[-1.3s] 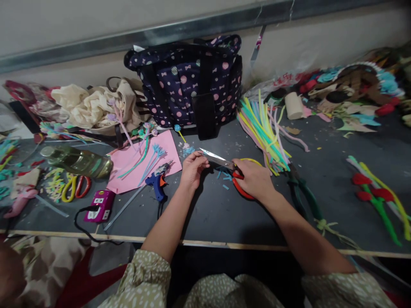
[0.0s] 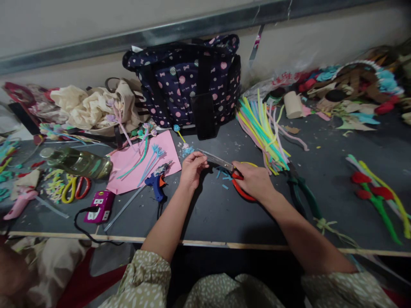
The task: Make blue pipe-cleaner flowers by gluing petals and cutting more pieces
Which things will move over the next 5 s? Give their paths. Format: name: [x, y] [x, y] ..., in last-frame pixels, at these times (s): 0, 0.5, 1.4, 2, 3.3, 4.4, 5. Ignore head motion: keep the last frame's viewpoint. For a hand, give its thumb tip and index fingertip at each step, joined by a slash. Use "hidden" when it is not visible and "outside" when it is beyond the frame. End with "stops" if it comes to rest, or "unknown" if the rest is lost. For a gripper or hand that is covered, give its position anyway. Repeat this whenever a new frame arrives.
orange-handled scissors: [231, 169] [235, 163] [236, 163] [238, 162] stops
left hand: [207, 158]/[202, 156] [206, 157]/[202, 154] [192, 162]/[196, 159] [206, 184]/[207, 161] [204, 160]/[199, 138] [188, 154]/[186, 140] [209, 161]/[212, 159]
right hand: [236, 175]/[233, 169] [240, 171]/[236, 162] [242, 170]/[235, 162] [242, 169]/[238, 161] [246, 167]/[242, 152] [244, 168]/[240, 154] [243, 168]/[240, 155]

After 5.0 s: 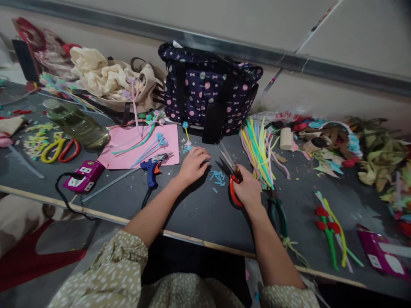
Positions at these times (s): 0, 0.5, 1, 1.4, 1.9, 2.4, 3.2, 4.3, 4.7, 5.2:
orange-handled scissors: [234, 172] [233, 173] [232, 173] [231, 173] [231, 174] [231, 174] [231, 174] [229, 175] [227, 176] [225, 177]
short blue pipe-cleaner piece: hidden hidden hidden hidden hidden [214, 168] [213, 165] [209, 160] stops
left hand: [208, 162]/[211, 161] [212, 166]/[212, 168] [212, 167]/[213, 168] [212, 170]/[212, 172] [212, 168]/[211, 171] [212, 168]/[212, 170] [211, 166]/[212, 166] [210, 160]/[208, 158] stops
right hand: [235, 177]/[235, 166] [233, 177]/[233, 167] [231, 178]/[232, 168] [231, 179]/[231, 169] [231, 179]/[231, 169] [231, 179]/[231, 169] [231, 179]/[231, 168] [228, 181]/[227, 170] [228, 183]/[225, 171] [226, 184]/[224, 171]

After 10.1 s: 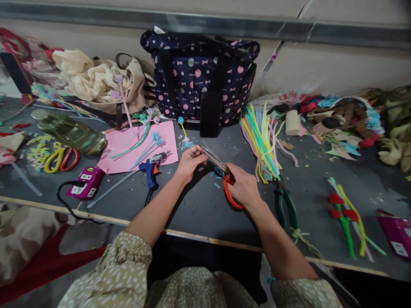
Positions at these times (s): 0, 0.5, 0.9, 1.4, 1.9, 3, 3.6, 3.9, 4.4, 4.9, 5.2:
right hand: [229, 179]/[224, 166] [229, 179]/[224, 166] [229, 179]/[224, 168] [229, 179]/[224, 171] [229, 178]/[224, 175] [230, 177]/[225, 166] [230, 178]/[225, 168] [231, 179]/[226, 174] [233, 175]/[228, 165] stops

